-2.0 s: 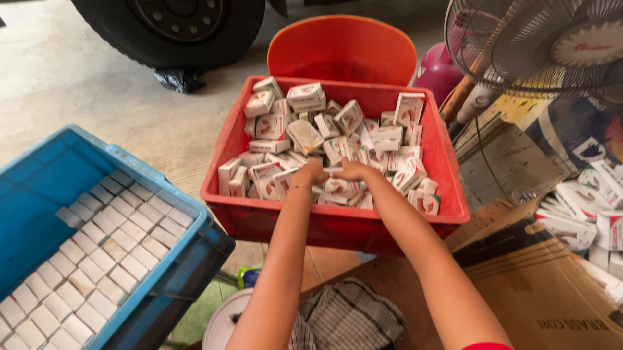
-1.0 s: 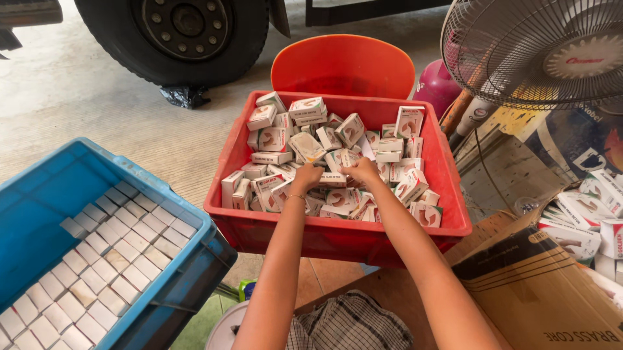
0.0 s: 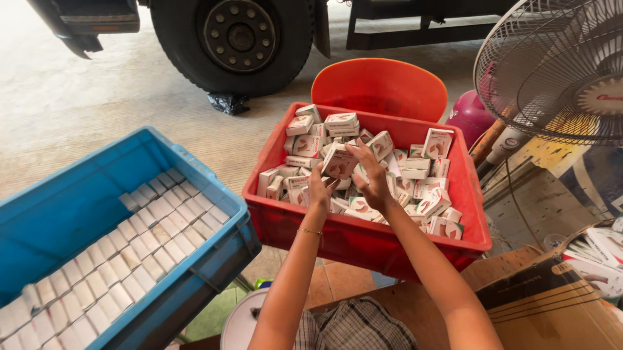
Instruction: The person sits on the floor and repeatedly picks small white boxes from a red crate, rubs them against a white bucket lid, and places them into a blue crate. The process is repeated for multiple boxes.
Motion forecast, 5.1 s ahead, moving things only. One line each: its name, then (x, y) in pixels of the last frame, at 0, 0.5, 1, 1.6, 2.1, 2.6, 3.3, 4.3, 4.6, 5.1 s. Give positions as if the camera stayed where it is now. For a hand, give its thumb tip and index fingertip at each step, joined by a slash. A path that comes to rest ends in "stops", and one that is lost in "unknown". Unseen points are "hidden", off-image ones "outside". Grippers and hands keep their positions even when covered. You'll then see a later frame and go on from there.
small white printed box: (340, 162) (256, 223) (223, 324) (240, 328) (248, 327) (251, 330) (244, 333) (248, 331) (246, 331) (250, 324)
left hand: (323, 159)/(326, 164) (238, 227)/(248, 216) (220, 338)/(229, 331) outside/(218, 309) outside/(237, 311) outside/(242, 309) outside/(237, 310) outside/(236, 311) outside/(236, 311) outside/(237, 309)
right hand: (352, 176)/(345, 146) (269, 274)/(252, 231) (223, 316)/(205, 297) (265, 320)/(255, 304) outside/(237, 348) outside/(241, 324) (245, 343)/(247, 313) (252, 342)/(252, 315) (251, 344)/(249, 316) outside

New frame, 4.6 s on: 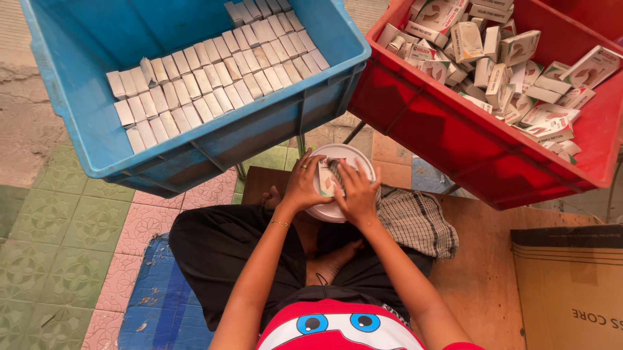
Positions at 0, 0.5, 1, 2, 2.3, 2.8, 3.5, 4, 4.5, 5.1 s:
grey checkered cloth: (413, 221) (409, 220) (415, 220) (410, 224) (405, 225) (406, 229) (406, 235) (406, 232) (412, 237) (410, 236)
right hand: (334, 187)/(338, 165) (314, 209)/(319, 186) (328, 196)/(332, 171) (326, 193)/(329, 168) (321, 206)/(320, 183) (329, 187)/(334, 167) (325, 189)/(329, 166) (318, 205)/(319, 183) (330, 193)/(334, 171) (334, 189)/(337, 168)

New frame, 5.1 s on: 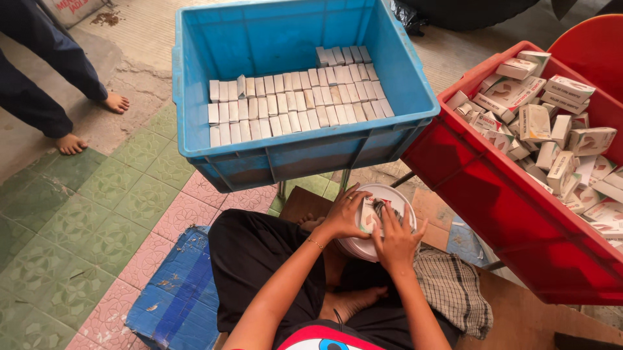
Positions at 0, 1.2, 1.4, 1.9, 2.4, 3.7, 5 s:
right hand: (375, 227)/(383, 208) (355, 240)/(359, 221) (367, 229)/(375, 210) (365, 235)/(362, 219) (362, 228)/(376, 205) (375, 226)/(378, 211) (364, 235)/(365, 220)

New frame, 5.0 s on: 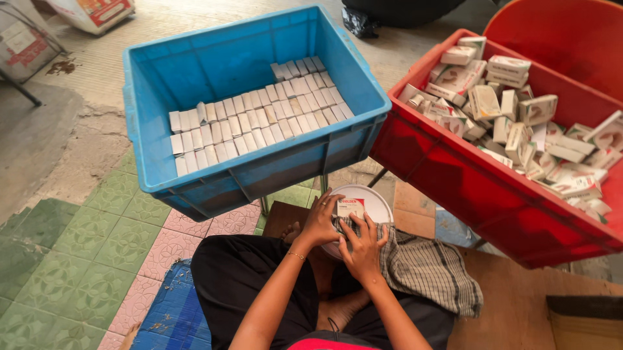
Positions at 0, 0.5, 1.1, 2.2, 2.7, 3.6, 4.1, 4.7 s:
right hand: (341, 238)/(340, 223) (337, 232)/(344, 215) (335, 235)/(342, 216) (335, 236)/(342, 215) (337, 237)/(343, 216) (341, 235)/(345, 215) (349, 229)/(354, 211) (346, 237)/(350, 216)

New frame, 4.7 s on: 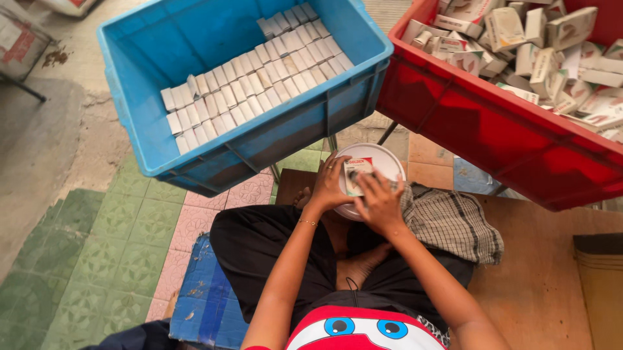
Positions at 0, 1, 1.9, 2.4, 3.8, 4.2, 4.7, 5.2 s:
grey checkered cloth: (450, 224) (454, 217) (445, 221) (439, 216) (442, 218) (437, 221) (433, 219) (442, 221)
right hand: (355, 198)/(358, 177) (358, 202)/(357, 181) (357, 191)/(356, 172) (345, 209)/(345, 187) (354, 193)/(357, 172) (351, 200)/(353, 179) (347, 209)/(345, 190) (364, 190)/(361, 172)

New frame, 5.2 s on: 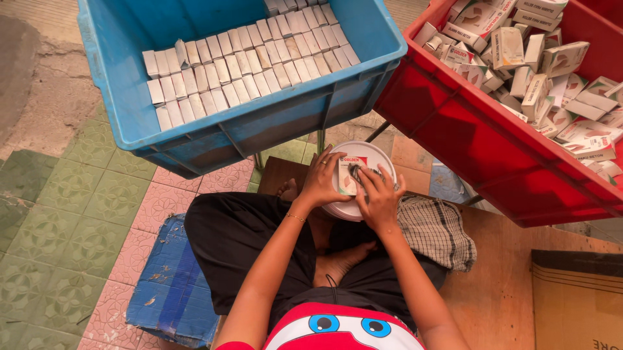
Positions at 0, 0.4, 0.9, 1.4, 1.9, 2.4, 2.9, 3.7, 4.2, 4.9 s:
small white printed box: (351, 175) (351, 175) (353, 173) (351, 173) (352, 172) (352, 174) (353, 172) (348, 177) (359, 178) (356, 188)
left hand: (347, 201)/(346, 155) (347, 203)/(346, 155) (346, 201)/(345, 155) (343, 195)/(344, 156) (347, 202)/(346, 155) (347, 202)/(346, 155) (345, 199)/(346, 155) (349, 201)/(345, 155) (360, 205)/(359, 146) (358, 209)/(357, 158)
right hand: (359, 189)/(359, 171) (355, 198)/(359, 180) (351, 207)/(349, 190) (335, 188)/(348, 164) (342, 200)/(346, 176) (356, 192)/(357, 172) (336, 214)/(337, 191) (342, 190)/(355, 159) (394, 199)/(392, 192) (366, 190)/(360, 167)

